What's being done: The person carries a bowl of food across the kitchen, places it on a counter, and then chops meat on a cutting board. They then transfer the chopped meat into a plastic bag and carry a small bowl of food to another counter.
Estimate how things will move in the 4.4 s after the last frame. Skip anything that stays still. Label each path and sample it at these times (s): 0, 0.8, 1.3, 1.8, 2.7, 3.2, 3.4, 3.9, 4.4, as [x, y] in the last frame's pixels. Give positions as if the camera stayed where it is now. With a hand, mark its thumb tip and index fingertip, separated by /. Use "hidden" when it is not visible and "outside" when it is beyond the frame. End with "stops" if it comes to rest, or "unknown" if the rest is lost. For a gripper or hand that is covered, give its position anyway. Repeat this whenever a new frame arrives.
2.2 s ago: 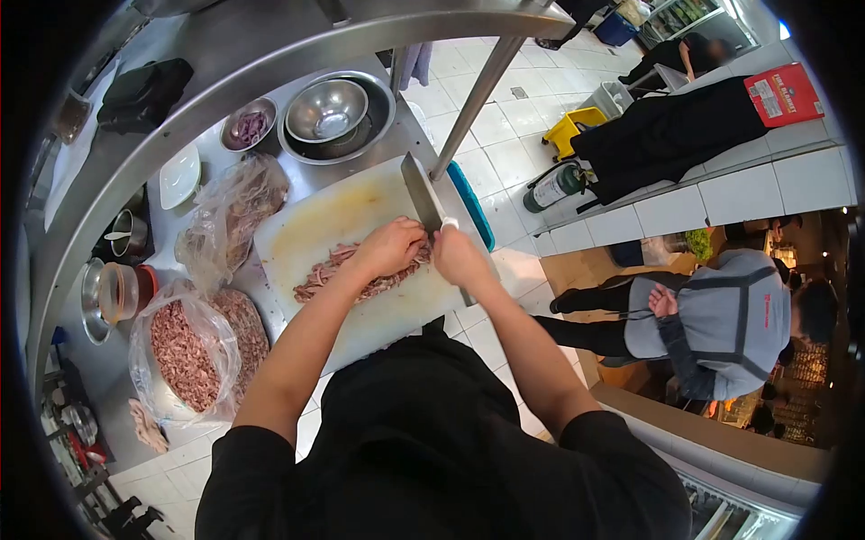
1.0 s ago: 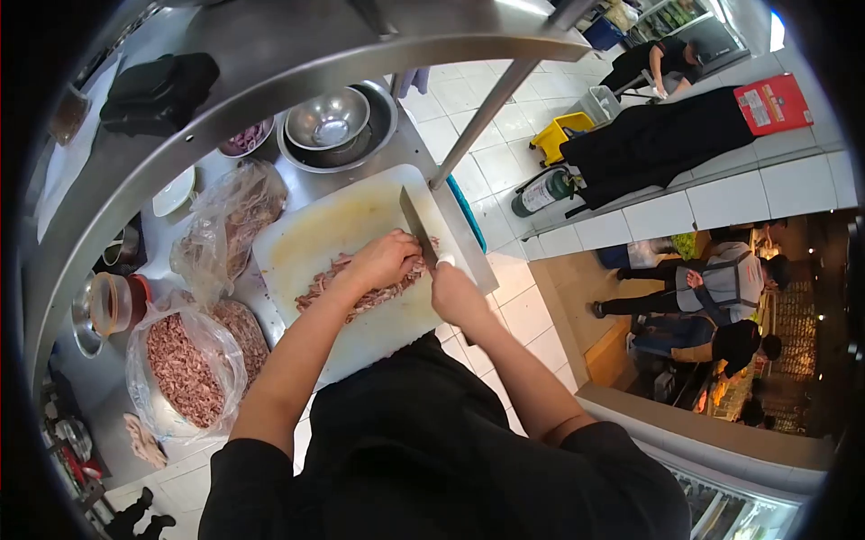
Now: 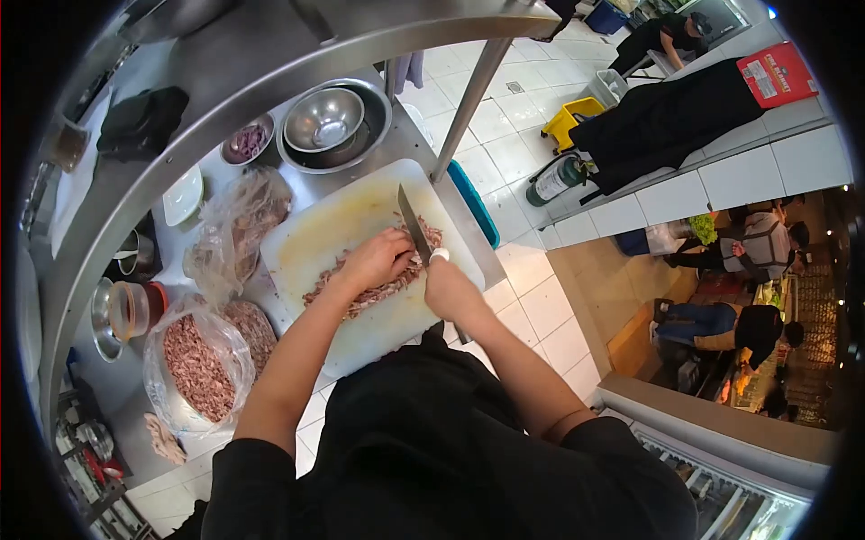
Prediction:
cleaver with steel handle: [416, 229] [411, 237] [400, 228] [412, 224] [402, 243] [396, 224] [396, 232] [385, 233] [388, 254]
left hand: [406, 259]/[409, 251] [399, 255]/[403, 248] [397, 261]/[398, 253] [402, 267]/[395, 244] [391, 258]/[394, 252] [388, 259]/[390, 254] [389, 258]/[389, 253] [382, 264]/[382, 259] [379, 263]/[378, 259]
right hand: [425, 268]/[434, 271] [440, 280]/[442, 276] [421, 280]/[424, 278] [427, 259]/[433, 262] [420, 291]/[423, 289] [410, 273]/[417, 277] [411, 286]/[414, 283] [409, 291]/[410, 289] [412, 296]/[413, 292]

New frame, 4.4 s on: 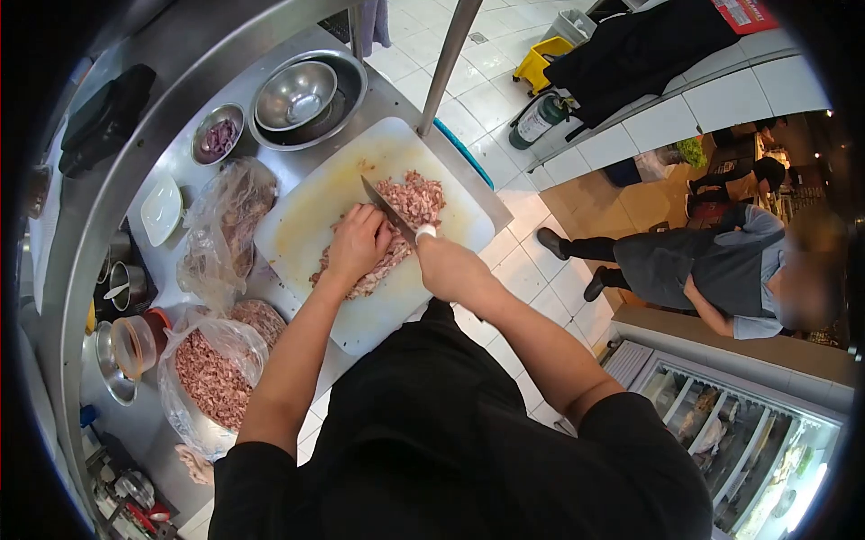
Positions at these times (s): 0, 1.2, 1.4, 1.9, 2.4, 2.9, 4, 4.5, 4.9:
cleaver with steel handle: [392, 215] [382, 216] [370, 200] [379, 201] [376, 215] [380, 203] [378, 233] [372, 226] [365, 213]
left hand: [384, 226]/[381, 222] [377, 235]/[376, 227] [376, 235]/[376, 228] [368, 232]/[368, 225] [370, 236]/[368, 229] [369, 237]/[363, 225] [364, 248]/[364, 235] stops
right hand: [425, 252]/[425, 249] [417, 261]/[418, 262] [411, 250]/[412, 249] [416, 247]/[416, 243] [412, 260]/[413, 259] [408, 239]/[420, 241] [416, 279]/[422, 275] [408, 271]/[413, 268] [404, 258]/[407, 256]

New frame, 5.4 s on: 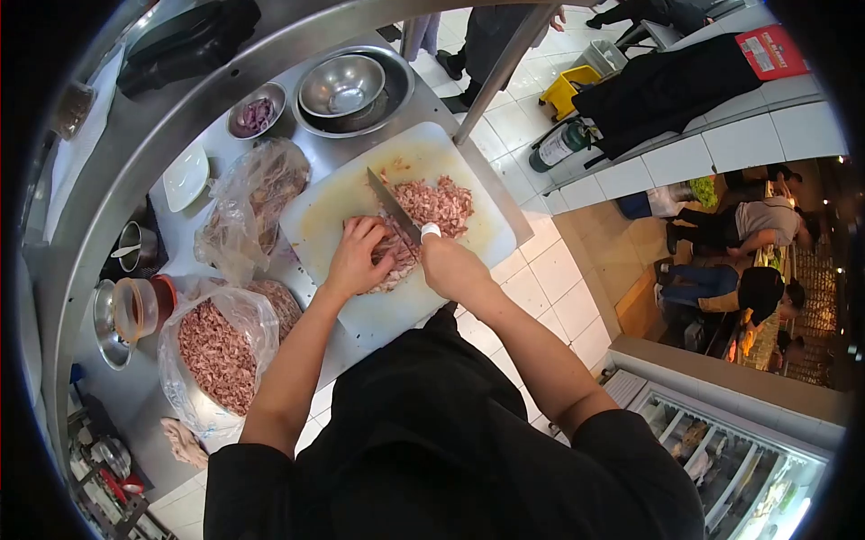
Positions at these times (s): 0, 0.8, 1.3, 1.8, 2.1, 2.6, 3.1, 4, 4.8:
cleaver with steel handle: [396, 209] [382, 220] [381, 220] [387, 236] [387, 226] [398, 232] [388, 232] [372, 240] [373, 244]
left hand: [392, 251]/[389, 236] [386, 258]/[384, 241] [386, 256]/[383, 241] [382, 253]/[380, 244] [369, 241]/[369, 233] [349, 229]/[360, 219] [377, 256]/[372, 242] [369, 259]/[369, 251] [365, 262]/[365, 253]
right hand: [433, 256]/[433, 251] [418, 270]/[420, 270] [413, 268]/[420, 270] [421, 283]/[423, 282] [411, 262]/[420, 267] [421, 273]/[431, 275] [420, 281]/[426, 280] [410, 288]/[413, 285] [414, 287]/[414, 280]

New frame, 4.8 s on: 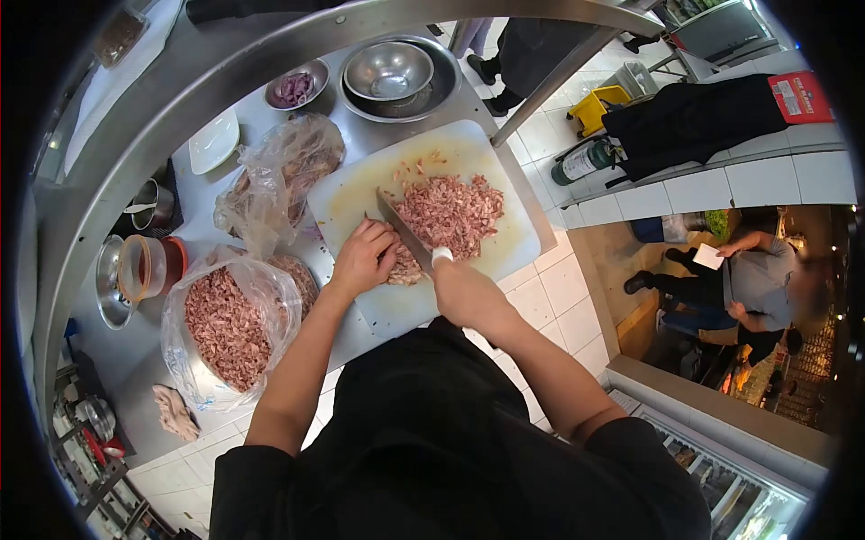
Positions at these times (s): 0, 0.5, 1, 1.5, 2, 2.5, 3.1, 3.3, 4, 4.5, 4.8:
cleaver with steel handle: [407, 232] [403, 242] [403, 221] [390, 239] [374, 225] [362, 225] [367, 250] [353, 228] [352, 249] [349, 238] [365, 254]
left hand: [394, 249]/[396, 240] [388, 251]/[390, 245] [371, 228]/[372, 222] [378, 253]/[378, 247] [374, 260]/[375, 253] [369, 268]/[371, 260] [362, 269]/[363, 263] [361, 272]/[363, 265] [359, 277]/[361, 270] [361, 284]/[362, 272] [373, 296]/[367, 277]
right hand: [443, 280]/[443, 273] [433, 290]/[432, 287] [427, 265]/[435, 269] [417, 292]/[418, 291] [407, 282]/[409, 279] [400, 278]/[401, 274] [401, 292]/[401, 289] [395, 280]/[395, 275] [394, 296]/[397, 289] [386, 276]/[395, 276] [409, 297]/[411, 289]

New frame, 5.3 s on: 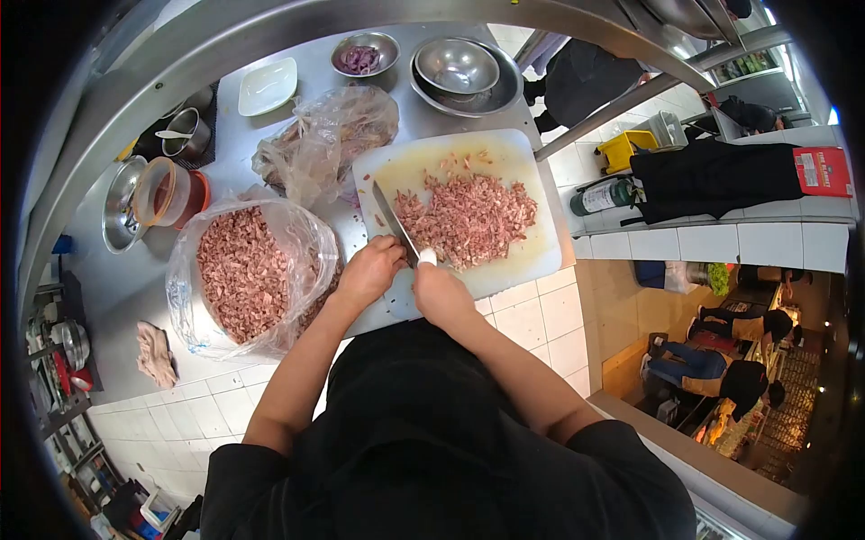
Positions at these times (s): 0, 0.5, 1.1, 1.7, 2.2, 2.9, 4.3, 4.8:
cleaver with steel handle: [397, 225] [412, 216] [424, 226] [415, 213] [423, 208] [398, 211] [437, 217] [474, 194]
left hand: [402, 266]/[402, 257] [413, 264]/[411, 257] [418, 261]/[424, 253] [409, 257]/[414, 254] [389, 238]/[390, 230] [395, 253]/[401, 249] [419, 282]/[419, 270] [401, 197]/[407, 191]
right hand: [422, 280]/[429, 276] [434, 256]/[444, 258] [449, 277]/[450, 268] [434, 264]/[439, 259] [439, 250]/[449, 250] [435, 266]/[436, 259] [452, 255]/[461, 256] [495, 244]/[502, 249]

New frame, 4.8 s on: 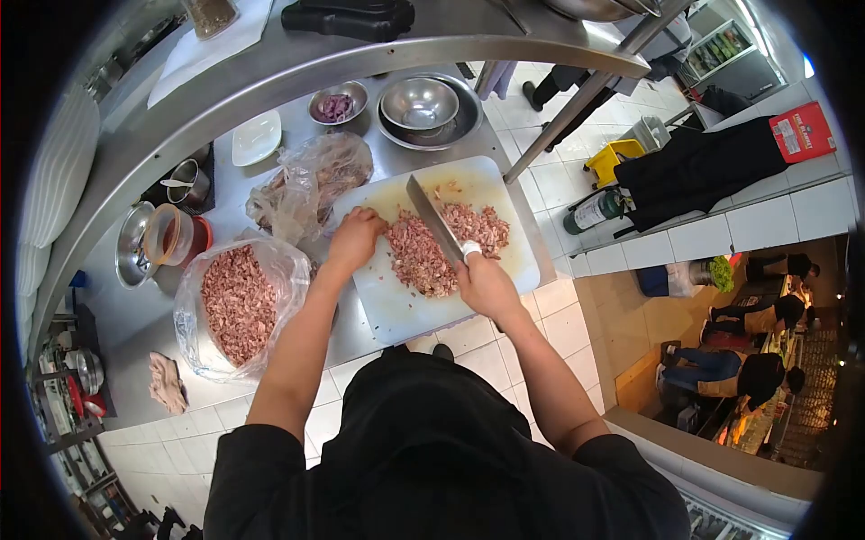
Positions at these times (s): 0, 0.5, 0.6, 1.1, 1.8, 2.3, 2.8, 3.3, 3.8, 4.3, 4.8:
cleaver with steel handle: [437, 221] [383, 252] [378, 243] [431, 228] [534, 244] [490, 260] [288, 296] [491, 257] [462, 279] [433, 277] [320, 309]
pile of cut meat: [443, 246] [445, 244] [445, 244] [445, 244] [447, 248] [426, 250] [427, 252] [427, 252] [428, 242] [392, 244] [418, 244]
left hand: [376, 231]/[381, 225] [384, 282]/[386, 278] [384, 284]/[387, 279] [396, 276]/[402, 270] [496, 226]/[483, 208] [502, 232]/[494, 222] [241, 266]/[233, 255] [314, 251]/[297, 238] [470, 253]/[444, 233] [418, 243]/[392, 222] [242, 276]/[214, 275]
right hand: [460, 265]/[469, 270] [413, 301]/[416, 298] [411, 293]/[412, 288] [466, 271]/[469, 272] [543, 272]/[547, 284] [501, 294]/[504, 299] [306, 327]/[324, 325] [510, 291]/[513, 300] [468, 300]/[480, 305] [444, 307]/[455, 309] [368, 326]/[385, 330]

